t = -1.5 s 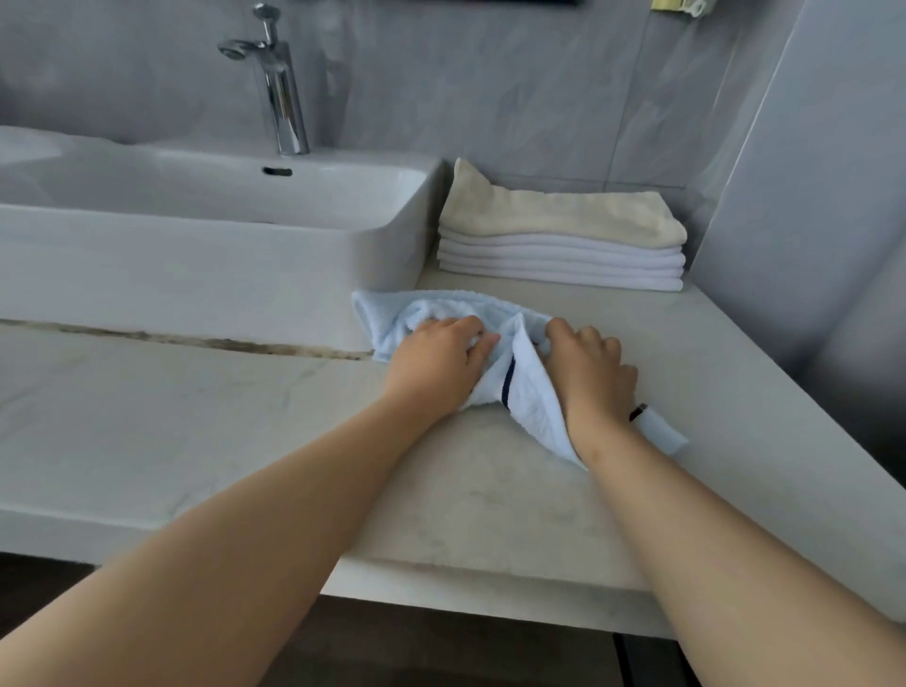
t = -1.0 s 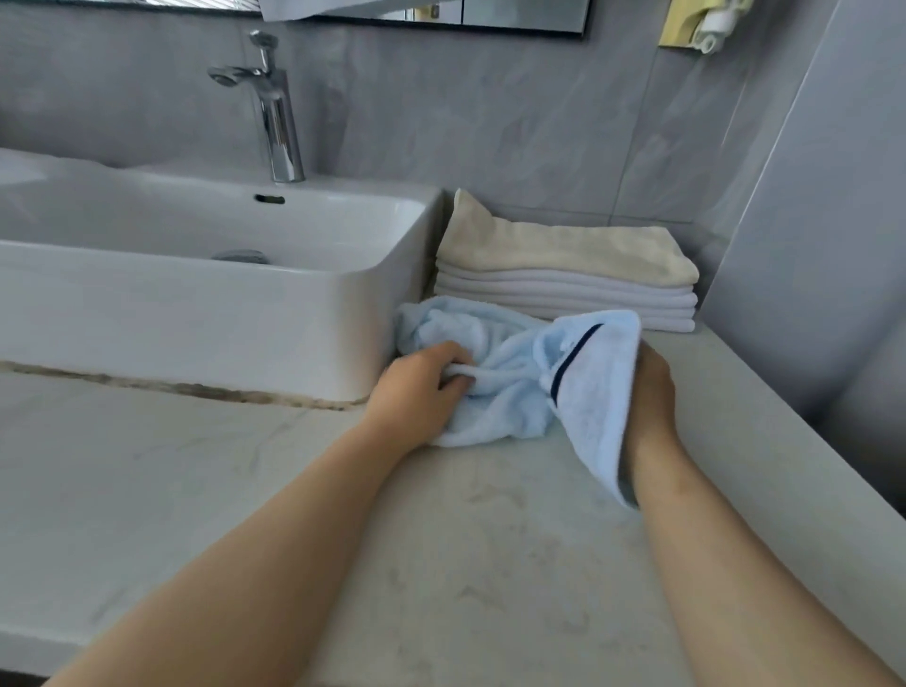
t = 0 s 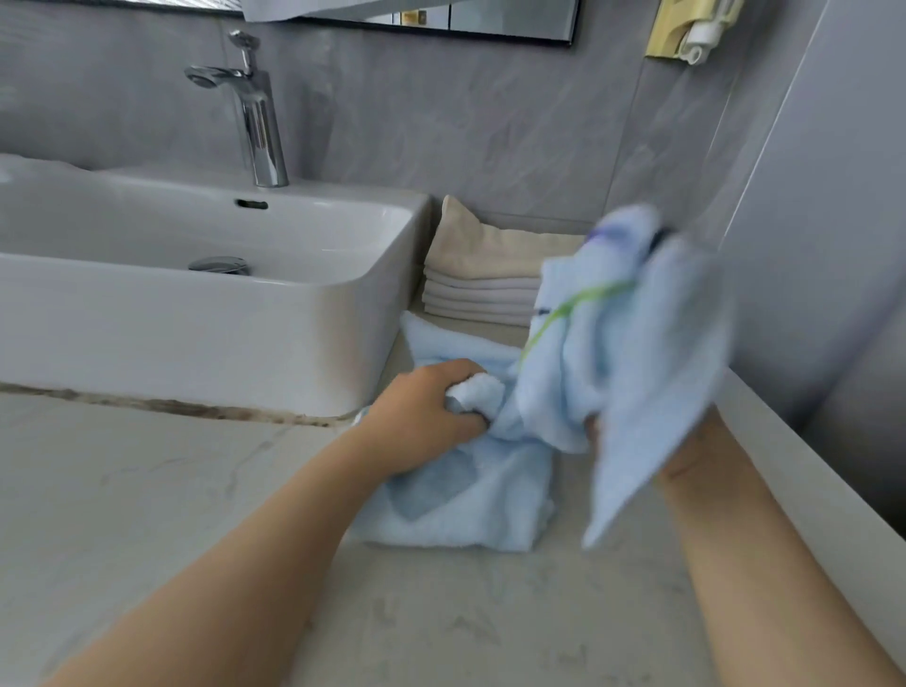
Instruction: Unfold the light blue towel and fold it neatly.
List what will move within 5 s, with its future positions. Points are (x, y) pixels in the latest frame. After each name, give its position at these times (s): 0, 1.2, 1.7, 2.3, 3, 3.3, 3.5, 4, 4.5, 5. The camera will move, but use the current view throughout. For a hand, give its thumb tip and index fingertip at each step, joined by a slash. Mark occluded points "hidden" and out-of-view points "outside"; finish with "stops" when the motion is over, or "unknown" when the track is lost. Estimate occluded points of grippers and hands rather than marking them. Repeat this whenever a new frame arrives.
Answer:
light blue towel: (545, 397) (503, 481) (505, 485) (495, 500) (488, 487) (490, 481) (496, 475) (489, 504) stops
left hand: (482, 414)/(489, 400) (448, 378)/(477, 343) (490, 375)/(466, 388) (455, 368)/(448, 319) (458, 344)/(471, 361) (476, 356)/(450, 306) (461, 357)/(443, 314) (475, 365)/(488, 365) (454, 388)/(460, 345) (466, 383)/(471, 381)
right hand: (603, 351)/(589, 341) (563, 384)/(568, 386) (575, 311)/(522, 332) (504, 379)/(497, 375) (529, 340)/(532, 337) (574, 326)/(566, 318) (648, 355)/(642, 354) (537, 401)/(533, 369) (523, 424)/(513, 430) (539, 415)/(543, 417)

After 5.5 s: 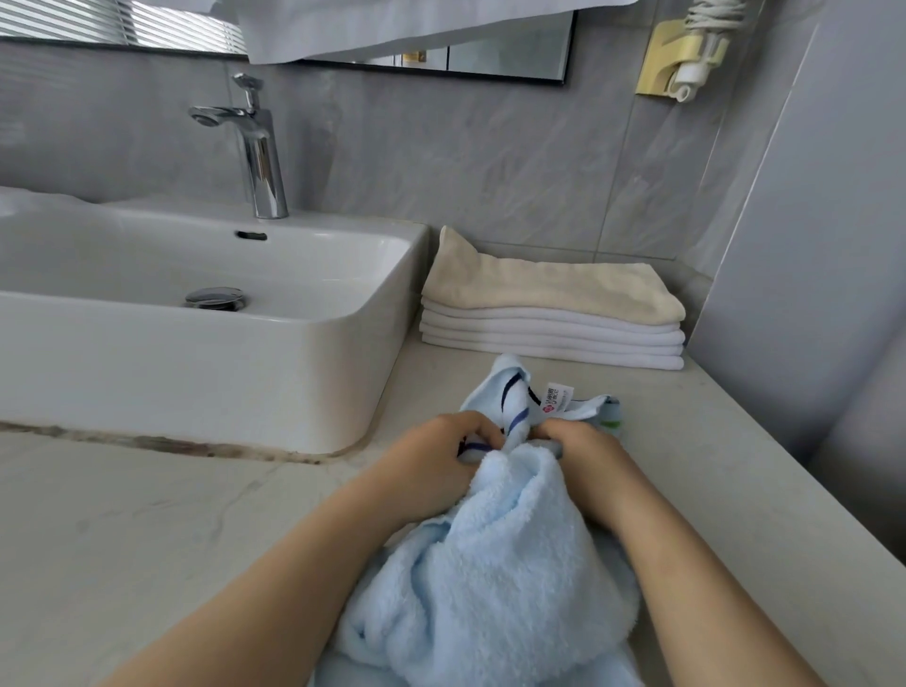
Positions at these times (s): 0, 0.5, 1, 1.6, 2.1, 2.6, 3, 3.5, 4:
light blue towel: (495, 559) (495, 543) (504, 527) (534, 503) (521, 493) (505, 515) (520, 573) (525, 629) (539, 635)
left hand: (483, 452)/(510, 448) (422, 392)/(446, 378) (497, 391)/(473, 408) (449, 389)/(428, 376) (424, 334)/(446, 333) (470, 382)/(477, 363) (433, 443)/(426, 473) (528, 569)/(502, 537) (519, 510)/(526, 523)
right hand: (528, 449)/(531, 465) (584, 432)/(575, 428) (581, 424)/(576, 403) (592, 423)/(594, 420) (595, 420)/(597, 414) (600, 408)/(604, 389) (639, 478)/(673, 522) (588, 561)/(607, 495) (616, 484)/(667, 408)

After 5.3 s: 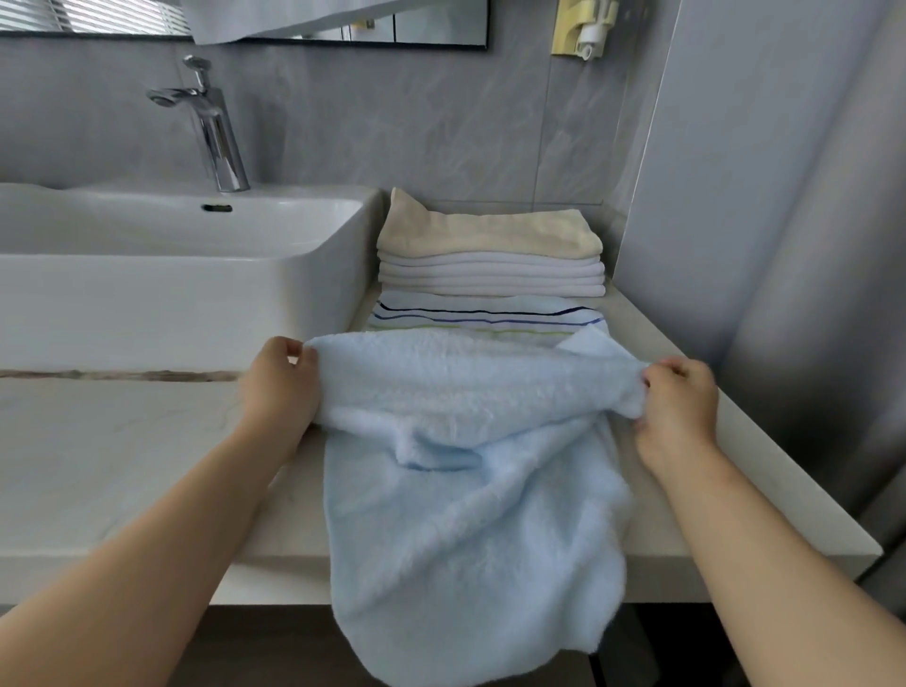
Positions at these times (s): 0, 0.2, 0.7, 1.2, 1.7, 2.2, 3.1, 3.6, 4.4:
light blue towel: (478, 475) (483, 471) (485, 477) (487, 482) (486, 465) (497, 476) (491, 489) (497, 506) (478, 516)
left hand: (303, 343)/(306, 348) (315, 371)/(311, 362) (401, 404)/(402, 395) (426, 369)/(443, 352) (445, 394)/(435, 357) (492, 447)/(481, 393) (508, 403)/(516, 437) (512, 428)/(518, 447) (494, 477)/(500, 486)
right hand: (645, 378)/(652, 364) (657, 389)/(641, 380) (573, 407)/(569, 407) (536, 385)/(544, 376) (515, 399)/(529, 363) (635, 403)/(654, 433) (599, 469)/(609, 468) (601, 468)/(607, 464) (577, 436)/(570, 392)

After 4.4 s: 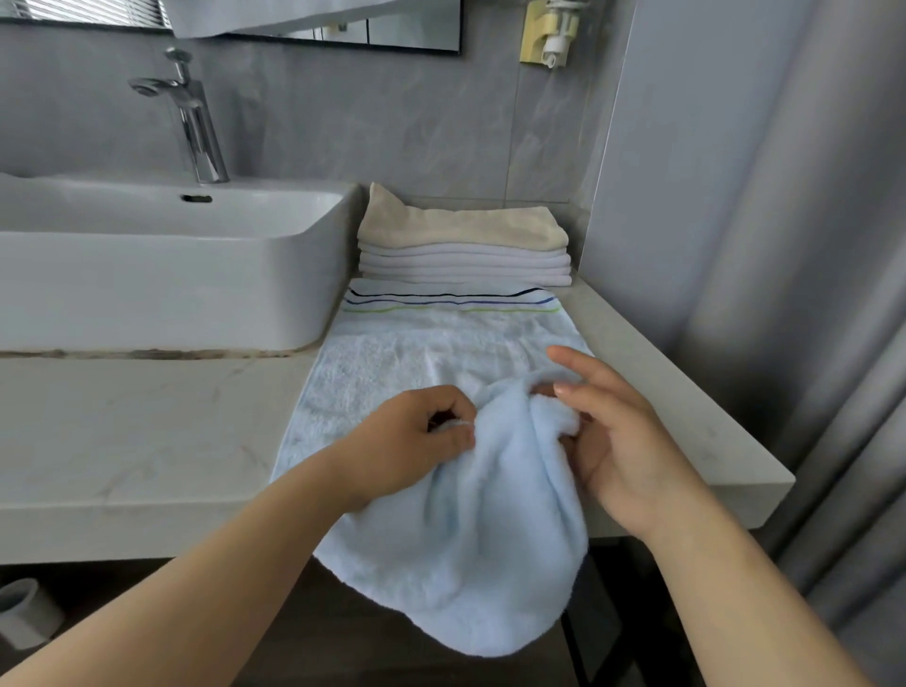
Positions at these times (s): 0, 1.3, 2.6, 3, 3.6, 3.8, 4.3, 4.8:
light blue towel: (460, 460) (442, 442) (425, 383) (425, 367) (430, 362) (434, 383) (447, 419) (468, 429)
left hand: (474, 428)/(479, 436) (437, 350)/(436, 335) (370, 376)/(389, 359) (336, 304)/(362, 309) (380, 388)/(375, 374) (382, 391)/(369, 404) (327, 396)/(328, 407) (350, 359)/(345, 354)
right hand: (545, 387)/(538, 349) (555, 329)/(561, 341) (532, 372)/(534, 375) (543, 367)/(539, 371) (470, 404)/(503, 351) (522, 386)/(536, 410) (554, 373)/(569, 394) (575, 339)/(581, 362)

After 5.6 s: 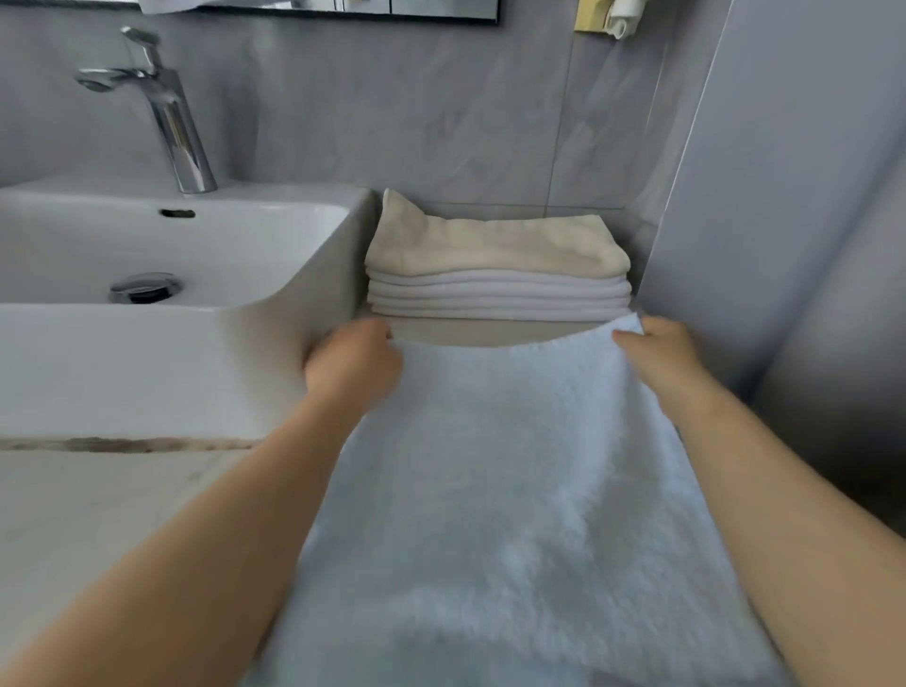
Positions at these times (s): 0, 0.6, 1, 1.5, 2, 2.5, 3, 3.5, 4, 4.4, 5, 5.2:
light blue towel: (510, 517) (508, 487) (501, 467) (497, 472) (496, 464) (518, 453) (506, 462) (516, 447) (516, 481) (503, 575) outside outside
left hand: (378, 346)/(387, 352) (394, 354)/(392, 355) (407, 331)/(404, 333) (421, 364)/(410, 361) (406, 323)/(399, 324) (411, 303)/(397, 308) (397, 286)/(384, 293) (398, 271)/(391, 274) (379, 305)/(371, 309) (420, 502)/(389, 498) (238, 581)/(192, 594) (241, 480)/(203, 485)
right hand: (617, 334)/(615, 344) (595, 351)/(600, 370) (594, 315)/(588, 315) (590, 350)/(591, 346) (603, 308)/(604, 307) (641, 273)/(650, 284) (607, 310)/(613, 304) (629, 274)/(638, 282) (623, 293)/(640, 290) (579, 469)/(588, 474) (737, 461)/(785, 475) (696, 454)/(760, 494)

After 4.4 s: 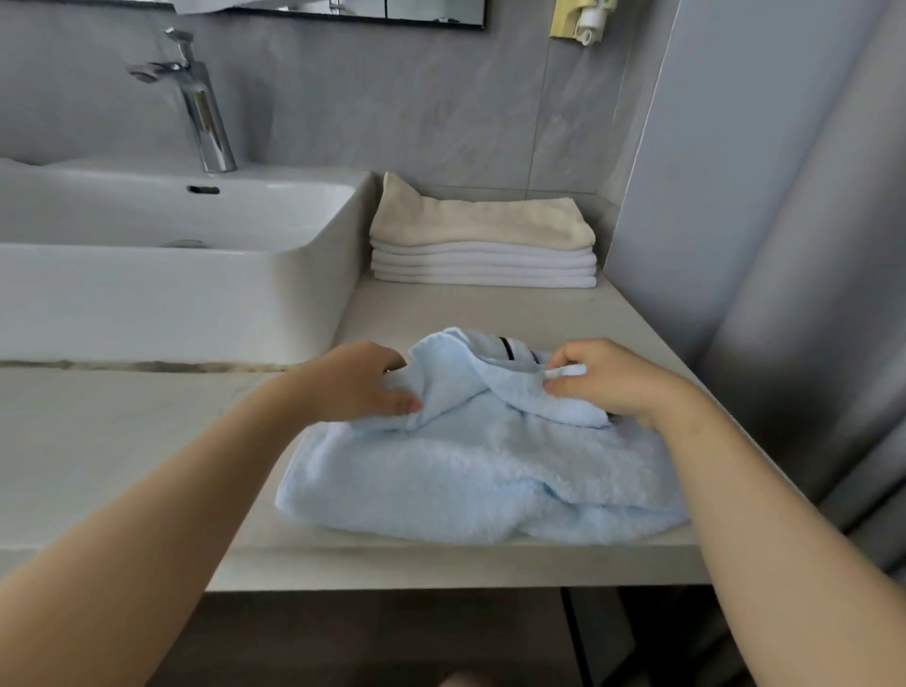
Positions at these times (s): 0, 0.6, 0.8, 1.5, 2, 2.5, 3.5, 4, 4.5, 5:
light blue towel: (481, 453) (466, 526) (432, 539) (446, 516) (481, 490) (495, 477) (484, 409) (470, 388) (469, 392) (477, 392)
left hand: (419, 403)/(396, 400) (317, 388)/(286, 401) (302, 356)/(277, 358) (292, 292)/(285, 258) (314, 284)/(329, 293) (393, 319)/(388, 311) (455, 344)/(482, 313) (517, 434)/(524, 390) (513, 434)/(520, 391) (513, 433)/(514, 389)
right hand: (540, 382)/(546, 384) (625, 336)/(648, 337) (601, 335)/(634, 350) (633, 265)/(655, 279) (662, 292)/(649, 282) (591, 329)/(591, 305) (568, 328)/(570, 310) (654, 445)/(638, 448) (610, 484)/(634, 486) (677, 475)/(679, 464)

